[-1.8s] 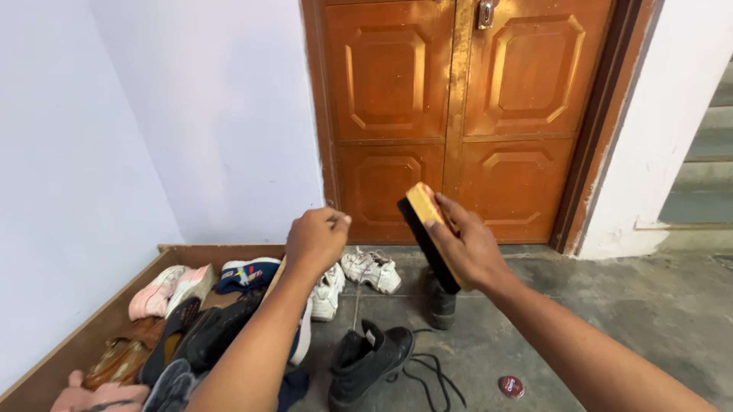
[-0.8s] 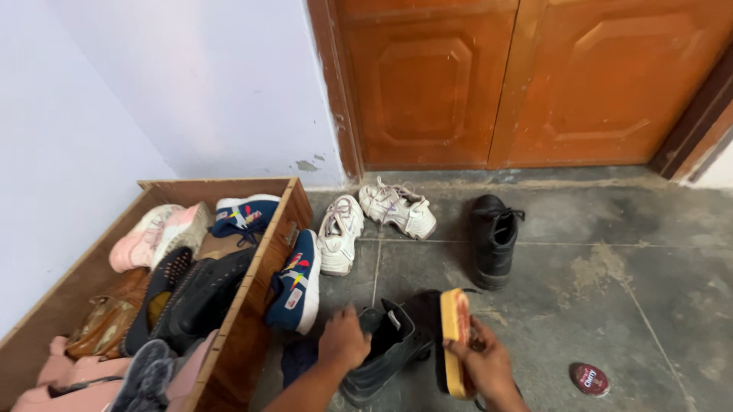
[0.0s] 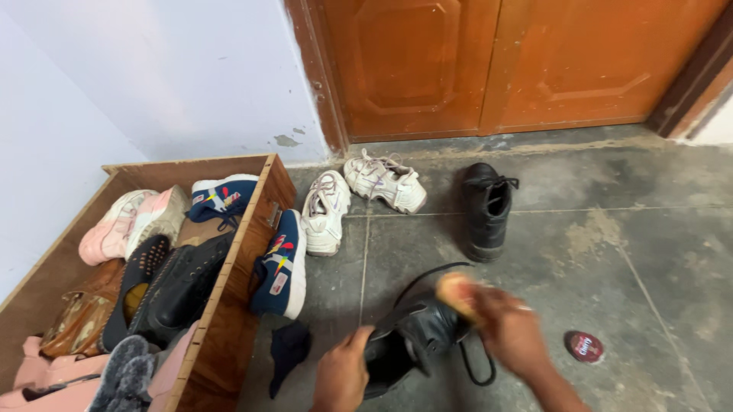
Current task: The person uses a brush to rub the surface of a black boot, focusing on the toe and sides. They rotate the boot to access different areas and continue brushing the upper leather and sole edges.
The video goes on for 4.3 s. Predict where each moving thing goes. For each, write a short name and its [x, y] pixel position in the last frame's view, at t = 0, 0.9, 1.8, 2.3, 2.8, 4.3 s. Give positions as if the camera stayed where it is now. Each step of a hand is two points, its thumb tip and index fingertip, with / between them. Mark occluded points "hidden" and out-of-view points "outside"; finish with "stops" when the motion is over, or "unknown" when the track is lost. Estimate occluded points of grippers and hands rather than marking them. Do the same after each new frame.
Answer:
wooden shoe brush: [467, 300] [418, 323] [420, 348] [423, 345] [420, 346] [418, 341]
unlaced black leather boot: [410, 341] [380, 338] [364, 329] [374, 326] [367, 326] [366, 331]
left hand: [357, 357]/[369, 330] [336, 341]/[342, 315] [325, 314]/[332, 278] [367, 322]/[370, 307] [357, 309]/[329, 317] [374, 326]/[351, 297]
right hand: [477, 319]/[472, 286] [427, 347]/[427, 311] [429, 376]/[424, 329] [433, 375]/[419, 328] [432, 373]/[421, 326] [429, 373]/[420, 321]

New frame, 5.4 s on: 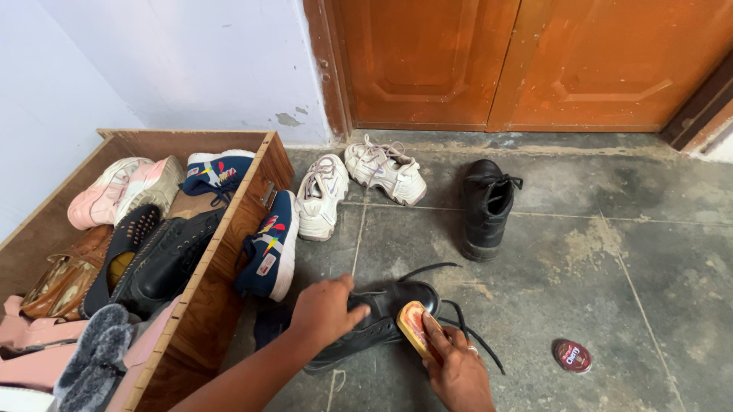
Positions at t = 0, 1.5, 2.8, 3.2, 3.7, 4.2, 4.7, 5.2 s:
wooden shoe brush: [421, 334] [404, 318] [425, 308] [424, 308] [401, 285] [386, 311] [414, 311] [412, 325]
unlaced black leather boot: [369, 323] [356, 322] [369, 320] [367, 316] [354, 326] [354, 339] [359, 320] [365, 317]
left hand: [366, 309]/[346, 290] [350, 337]/[310, 291] [374, 288]/[361, 281] [367, 281]/[358, 276] [357, 287]/[349, 283] [364, 291]/[357, 291] [370, 290]/[368, 287] [362, 292]/[369, 283]
right hand: [428, 364]/[426, 311] [409, 336]/[401, 300] [433, 337]/[417, 300] [431, 336]/[418, 299] [403, 307]/[383, 282] [407, 320]/[378, 304] [422, 333]/[408, 299] [416, 354]/[402, 317]

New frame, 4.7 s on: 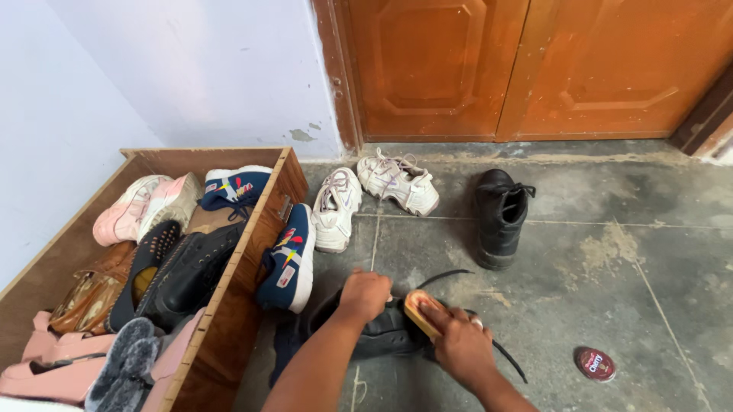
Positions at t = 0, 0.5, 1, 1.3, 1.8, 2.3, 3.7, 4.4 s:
wooden shoe brush: [431, 318] [429, 333] [431, 339] [431, 343] [426, 332] [437, 302] [389, 321] [399, 312]
left hand: [386, 298]/[383, 296] [378, 300]/[385, 292] [377, 331]/[378, 330] [377, 332]/[382, 320] [379, 345]/[381, 298] [382, 355]/[371, 272] [377, 352]/[374, 268] [379, 347]/[373, 265]
right hand: [439, 340]/[424, 306] [434, 361]/[419, 324] [435, 362]/[417, 326] [432, 367]/[421, 330] [426, 360]/[424, 312] [431, 331]/[430, 289] [397, 345]/[373, 320] [424, 329]/[390, 311]

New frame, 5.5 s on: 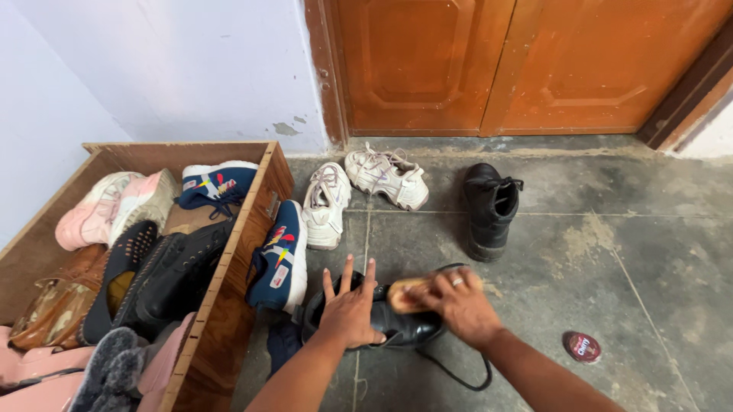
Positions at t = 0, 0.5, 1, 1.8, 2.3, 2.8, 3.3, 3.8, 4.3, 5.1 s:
wooden shoe brush: [421, 295] [430, 298] [421, 301] [428, 302] [435, 306] [448, 297] [403, 320] [426, 291] [436, 296] [383, 322]
left hand: [384, 342]/[369, 258] [384, 338]/[366, 258] [378, 342]/[367, 260] [371, 339]/[372, 267] [374, 341]/[371, 267] [373, 334]/[367, 270] [373, 336]/[366, 274] [371, 335]/[370, 273] [370, 335]/[371, 272] [365, 341]/[371, 264]
right hand: [441, 306]/[401, 287] [442, 320]/[425, 288] [432, 326]/[419, 289] [427, 322]/[430, 290] [435, 301]/[444, 281] [460, 288]/[432, 290] [420, 326]/[409, 296] [431, 314]/[421, 284] [435, 325]/[433, 285] [388, 336]/[370, 310]

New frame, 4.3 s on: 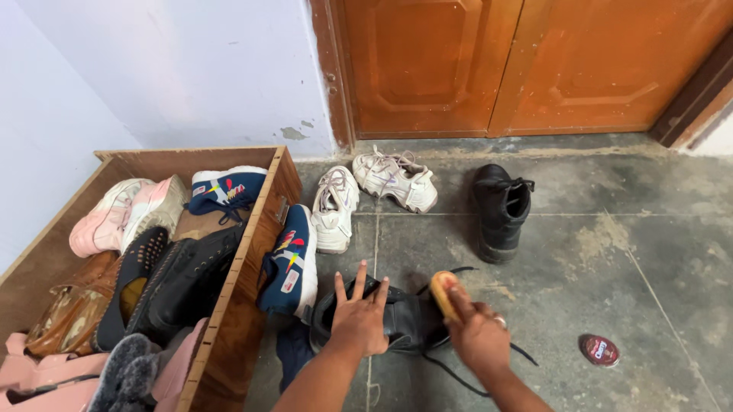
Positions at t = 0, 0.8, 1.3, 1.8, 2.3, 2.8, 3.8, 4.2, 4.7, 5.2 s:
wooden shoe brush: [451, 301] [398, 328] [462, 301] [464, 298] [386, 309] [403, 311] [401, 319] [410, 299] [396, 326] [393, 316]
unlaced black leather boot: [384, 322] [382, 325] [380, 321] [377, 318] [369, 319] [366, 320] [368, 316] [366, 318] stops
left hand: [386, 341]/[385, 277] [381, 348]/[385, 269] [378, 342]/[377, 263] [375, 339]/[372, 262] [365, 339]/[368, 262] [363, 334]/[366, 261] [384, 345]/[370, 258] [382, 343]/[367, 259] [378, 345]/[368, 261] [381, 341]/[370, 266]
right hand: [451, 330]/[448, 290] [403, 342]/[385, 316] [481, 319]/[458, 290] [481, 318]/[469, 287] [398, 327]/[375, 309] [427, 322]/[402, 300] [425, 334]/[403, 305] [424, 324]/[405, 297] [416, 345]/[391, 316] [412, 339]/[393, 307]

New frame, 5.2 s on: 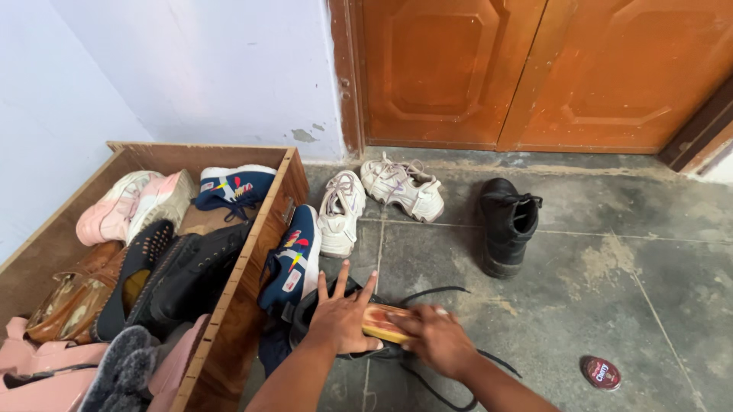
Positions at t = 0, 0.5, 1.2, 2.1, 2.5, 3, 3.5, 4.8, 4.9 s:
wooden shoe brush: [393, 324] [451, 342] [444, 338] [418, 338] [416, 330] [410, 322] stops
unlaced black leather boot: [362, 326] [360, 331] [354, 330] [361, 328] [364, 332] [356, 335] [359, 328] [362, 343] [362, 341]
left hand: [379, 348]/[372, 272] [365, 315]/[368, 301] [337, 316]/[329, 314] [359, 307]/[346, 280] [375, 299]/[371, 270] [390, 300]/[371, 318] [364, 298]/[373, 303] [368, 325]/[375, 317] [370, 327]/[375, 315]
right hand: [410, 348]/[393, 315] [473, 332]/[454, 342] [470, 334]/[446, 338] [430, 333]/[430, 329] [424, 326]/[432, 316] [417, 331]/[429, 312] stops

